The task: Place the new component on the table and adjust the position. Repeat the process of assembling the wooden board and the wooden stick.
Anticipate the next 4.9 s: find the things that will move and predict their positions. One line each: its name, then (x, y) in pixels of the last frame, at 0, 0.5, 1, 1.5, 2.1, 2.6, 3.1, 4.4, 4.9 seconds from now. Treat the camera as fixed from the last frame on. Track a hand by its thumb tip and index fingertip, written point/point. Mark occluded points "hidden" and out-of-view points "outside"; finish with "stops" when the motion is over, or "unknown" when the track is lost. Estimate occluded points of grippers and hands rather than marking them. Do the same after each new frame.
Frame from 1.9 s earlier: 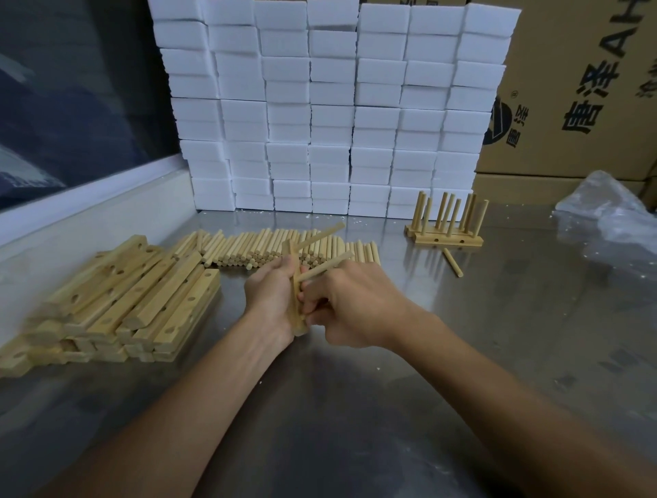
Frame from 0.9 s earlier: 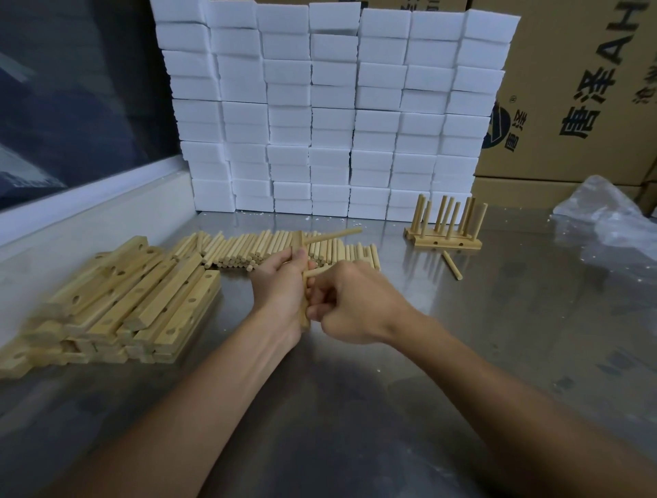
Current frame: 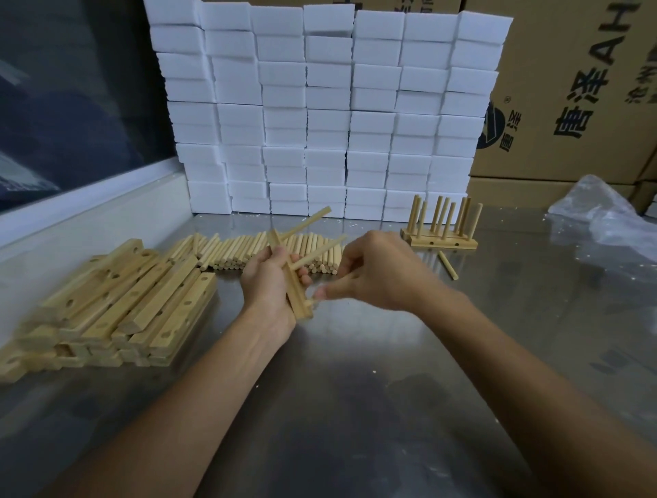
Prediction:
wooden bar with three pegs: (291, 277) (317, 271) (320, 270) (330, 275) (409, 242) (454, 246) (449, 249) stops
thin wooden dowel: (448, 266) (448, 266) (448, 266) (448, 266) hidden hidden (410, 256) (338, 269) (338, 269)
left hand: (285, 247)/(292, 248) (302, 263)/(290, 250) (305, 267)/(292, 253) (296, 264)/(304, 267) (365, 247)/(356, 239) (481, 283)/(458, 277) (396, 259)/(395, 266) (215, 272)/(201, 252) (215, 269)/(210, 258)
right hand: (312, 294)/(343, 284) (354, 249)/(372, 219) (352, 259)/(348, 263) (359, 262)/(354, 265) (434, 236)/(431, 250) (479, 238)/(477, 242) (471, 240)/(468, 243) (369, 270)/(368, 267) (379, 278)/(381, 285)

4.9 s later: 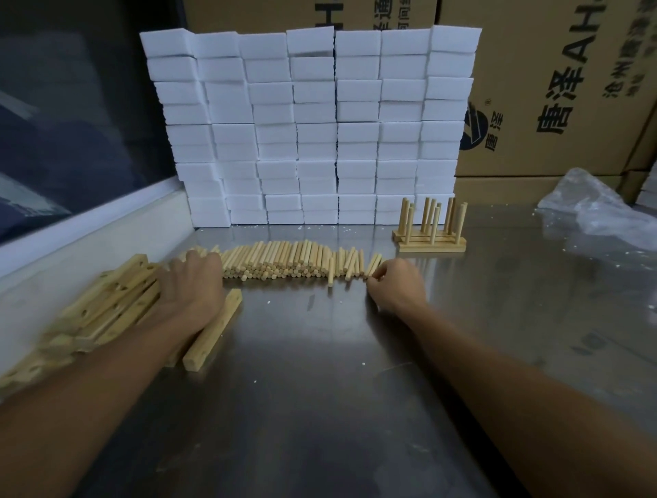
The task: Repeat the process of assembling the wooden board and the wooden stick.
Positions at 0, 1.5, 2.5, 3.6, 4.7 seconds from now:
drilled wooden bar: hidden (296, 293) (315, 300) stops
thin wooden dowel: hidden (348, 274) (358, 274) (354, 270) (359, 259)
left hand: (214, 278)/(209, 268) (302, 259)/(318, 263) (327, 267)/(332, 258) (333, 271)/(329, 256) (337, 266)/(334, 250)
right hand: (371, 279)/(373, 285) (338, 267)/(343, 280) (345, 269)/(347, 265) (343, 266)/(344, 264) (342, 251)/(347, 267)

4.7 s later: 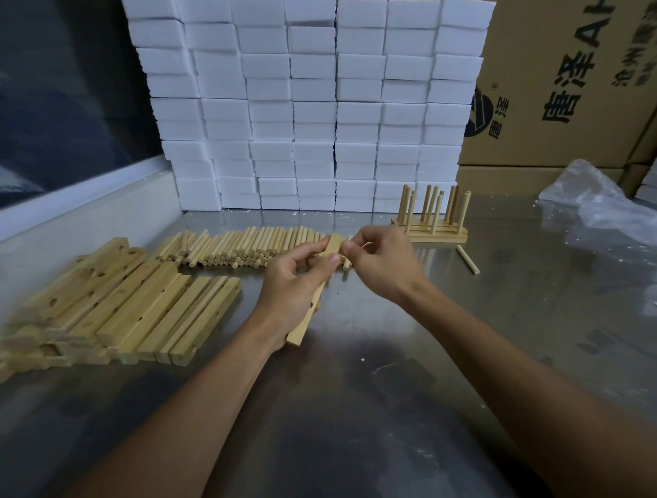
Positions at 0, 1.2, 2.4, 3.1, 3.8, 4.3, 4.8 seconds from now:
drilled wooden bar: (314, 291) (296, 289) (282, 281) (283, 285) (289, 283) (290, 283) (299, 284)
thin wooden dowel: (359, 249) (332, 236) (301, 220) (279, 217) (310, 223) (327, 232) (340, 238)
thin wooden dowel: (467, 260) hidden (365, 234) (316, 267) (314, 266) (315, 275) (319, 271)
left hand: (336, 255)/(333, 238) (298, 249)/(303, 248) (290, 273)/(295, 255) (305, 258)/(301, 252) (287, 250)/(302, 257) (291, 247)/(297, 241) (303, 248)/(301, 237)
right hand: (342, 240)/(347, 257) (421, 261)/(426, 260) (362, 245)/(354, 239) (323, 269)/(314, 264) (304, 261)/(315, 270) (302, 275)/(303, 276) (312, 272)/(309, 280)

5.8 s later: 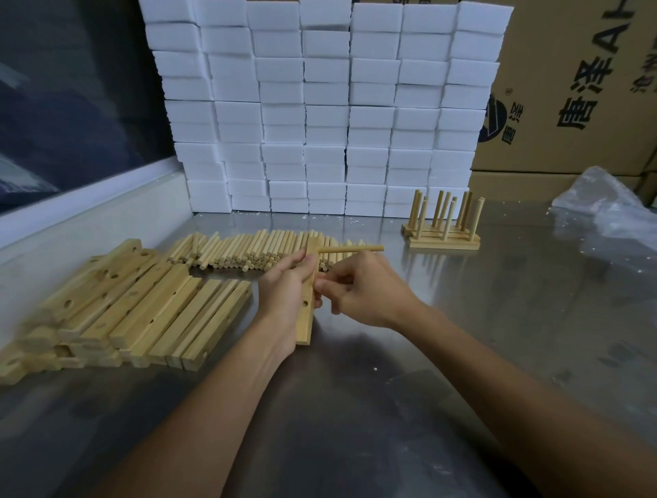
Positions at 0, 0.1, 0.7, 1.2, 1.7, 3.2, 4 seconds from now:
drilled wooden bar: (307, 291) (303, 290) (276, 282) (277, 282) (278, 282) (278, 282) (289, 282)
thin wooden dowel: (350, 249) (343, 247) (293, 227) (295, 227) (300, 229) (295, 227) (318, 231)
thin wooden dowel: (334, 283) (330, 284) (304, 257) (303, 259) (308, 263) (305, 257) (323, 264)
thin wooden dowel: hidden hidden hidden (358, 256) (371, 243) (334, 272) (315, 304)
left hand: (314, 256)/(313, 248) (307, 254)/(303, 243) (265, 252)/(272, 249) (267, 252)/(273, 248) (272, 251)/(277, 249) (271, 250)/(281, 250) (289, 248)/(293, 248)
right hand: (315, 281)/(321, 300) (313, 272)/(320, 296) (350, 246)/(365, 261) (357, 240)/(356, 249) (368, 234)/(370, 259) (318, 274)/(319, 270) (307, 312)/(303, 313)

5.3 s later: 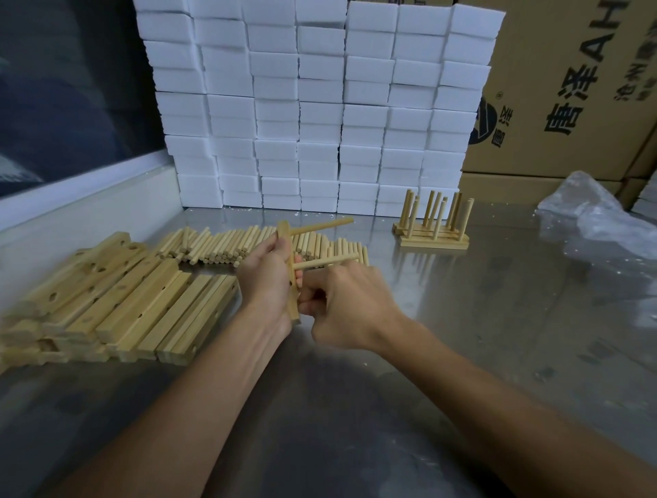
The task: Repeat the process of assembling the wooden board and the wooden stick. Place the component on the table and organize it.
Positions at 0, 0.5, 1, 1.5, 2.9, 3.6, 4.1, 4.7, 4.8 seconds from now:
drilled wooden bar: (289, 274) (290, 276) (294, 271) (285, 273) (307, 256) (378, 251) (427, 255) (431, 247) (431, 246)
thin wooden dowel: (322, 226) (322, 231) (331, 229) (323, 230) (276, 210) (352, 217) (404, 224) (412, 218) (413, 219)
thin wooden dowel: (325, 262) (325, 265) (331, 265) (324, 265) (315, 219) (387, 223) (435, 229) (440, 221) (440, 221)
thin wooden dowel: (309, 299) (306, 302) (309, 297) (302, 303) (353, 218) (421, 223) (465, 232) (467, 222) (467, 222)
left hand: (285, 240)/(286, 231) (285, 243)/(285, 235) (291, 237)/(290, 227) (283, 242)/(286, 234) (291, 252)/(284, 242) (305, 265)/(305, 257) (307, 270)/(310, 268) stops
right hand: (312, 311)/(316, 309) (307, 315)/(311, 310) (314, 310)/(314, 312) (301, 308)/(305, 310) (348, 252)/(346, 253) (411, 246)/(407, 250) (459, 251)/(459, 250) (463, 245)/(465, 245) (461, 242)/(471, 243)

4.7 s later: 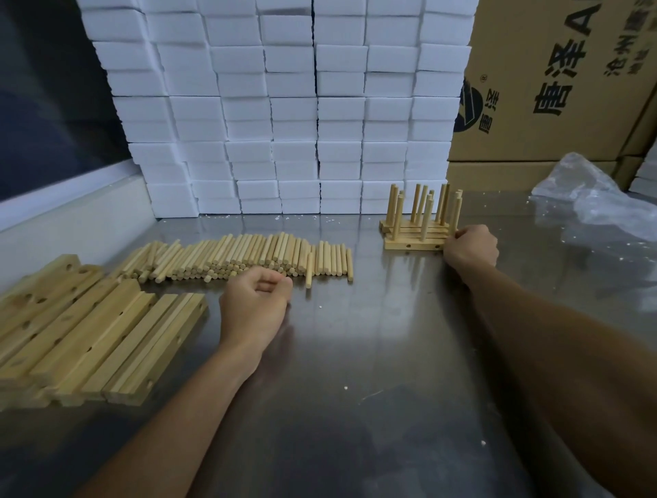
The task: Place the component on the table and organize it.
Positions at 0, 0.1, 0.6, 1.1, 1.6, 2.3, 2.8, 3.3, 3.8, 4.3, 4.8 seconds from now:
drilled wooden bar: hidden hidden hidden hidden hidden hidden (280, 269) (278, 276) (264, 278) (264, 283) (267, 291)
thin wooden dowel: (310, 269) (310, 269) (310, 269) (310, 269) (310, 269) (310, 269) (310, 269) (310, 269) (312, 266) (340, 218) (312, 250)
left hand: (283, 283)/(286, 282) (285, 282)/(287, 282) (284, 283)/(288, 283) (245, 280)/(247, 276) (208, 308)/(210, 288) (261, 251)/(268, 242) (267, 242)/(257, 235) (260, 267)/(280, 255) (249, 270)/(267, 262) (259, 257)/(268, 254) (273, 258)/(283, 245)
right hand: (453, 241)/(455, 240) (450, 237)/(462, 237) (419, 246)/(414, 245) (408, 246)/(408, 241) (441, 244)/(440, 241) (339, 252)/(342, 248) (276, 270)/(285, 262) (308, 244)/(307, 255) (310, 277)/(322, 285) (341, 187)/(345, 195) (290, 242)/(290, 240)

